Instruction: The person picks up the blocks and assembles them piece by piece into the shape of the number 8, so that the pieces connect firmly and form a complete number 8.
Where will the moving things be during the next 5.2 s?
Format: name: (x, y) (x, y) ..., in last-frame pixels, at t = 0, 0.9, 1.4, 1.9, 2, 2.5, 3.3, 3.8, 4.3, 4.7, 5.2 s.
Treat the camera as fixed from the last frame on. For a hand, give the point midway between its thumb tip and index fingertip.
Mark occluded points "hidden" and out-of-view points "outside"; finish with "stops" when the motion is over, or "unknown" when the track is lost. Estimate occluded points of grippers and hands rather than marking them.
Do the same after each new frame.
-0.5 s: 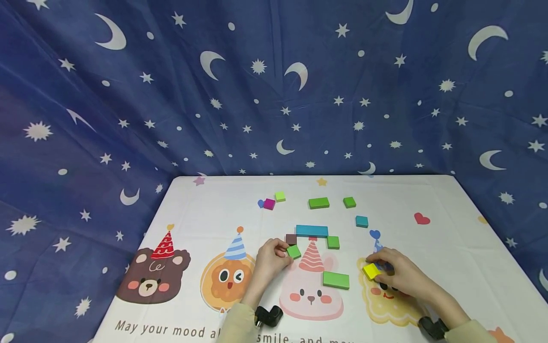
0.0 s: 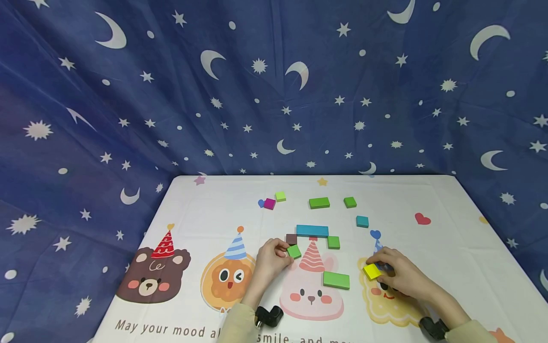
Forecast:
yellow square block: (372, 272) (373, 271) (371, 269) (368, 266) (367, 265) (359, 265) (347, 260) (338, 257) (334, 256) stops
right hand: (369, 273) (369, 272) (368, 269) (365, 266) (364, 266) (359, 265) (347, 262) (338, 258) (335, 258) stops

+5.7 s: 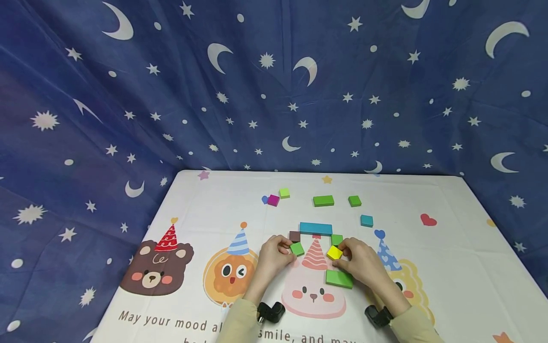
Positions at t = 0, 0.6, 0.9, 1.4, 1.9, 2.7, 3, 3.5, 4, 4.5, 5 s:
green rectangular block: (339, 278) (339, 278) (339, 278) (339, 278) (339, 278) (339, 277) (339, 277) (339, 278) (338, 278) (335, 275) (326, 270)
right hand: (335, 256) (335, 256) (335, 256) (339, 258) (338, 266) (337, 279) (336, 281) (334, 280) (334, 281) (330, 276) (322, 270)

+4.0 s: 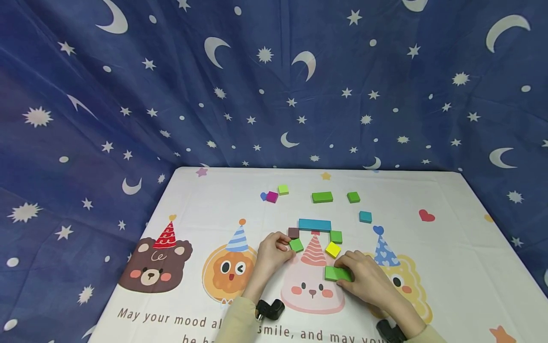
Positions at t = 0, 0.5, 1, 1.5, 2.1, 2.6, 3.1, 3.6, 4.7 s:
green rectangular block: (337, 273) (333, 271) (325, 266) (320, 259) (317, 256) stops
right hand: (333, 277) (329, 272) (321, 266) (316, 260) (313, 257) stops

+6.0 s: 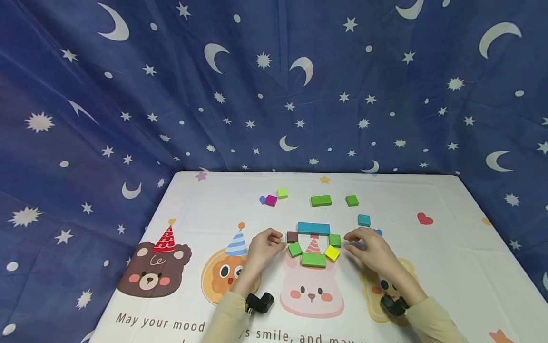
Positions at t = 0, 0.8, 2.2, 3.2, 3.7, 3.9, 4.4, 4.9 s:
teal square block: (364, 220) (364, 220) (364, 219) (364, 219) (363, 219) (362, 219) (358, 216) (352, 215)
left hand: (283, 241) (291, 227) (301, 226) stops
right hand: (344, 243) (364, 228) (365, 218) (364, 219) (364, 218) (362, 218) (357, 215) (352, 214)

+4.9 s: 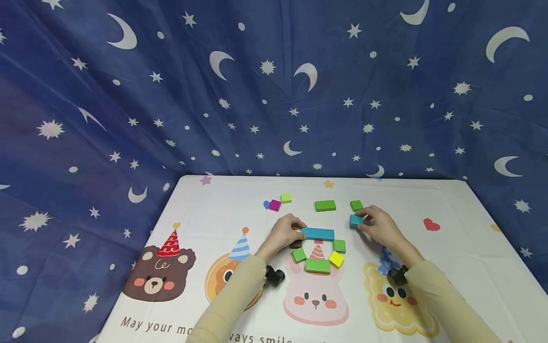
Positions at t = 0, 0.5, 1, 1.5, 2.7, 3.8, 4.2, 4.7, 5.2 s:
teal square block: (356, 221) (350, 221) (343, 222) (340, 223) stops
left hand: (305, 232) (305, 232) (305, 232) (305, 232) (305, 232) (296, 219) (286, 210) (274, 200) (272, 197)
right hand: (356, 219) (350, 219) (344, 220) (340, 223) (337, 226) stops

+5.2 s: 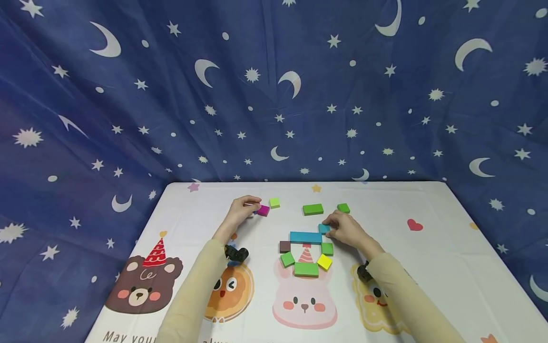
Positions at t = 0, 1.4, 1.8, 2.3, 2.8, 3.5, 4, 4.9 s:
magenta square block: (263, 211) (263, 211) (263, 212) (265, 214) (269, 218) (283, 224) (287, 225) (287, 226)
left hand: (260, 203) (262, 210) (262, 211) (263, 213) (267, 217) (280, 222) (284, 225) (285, 228)

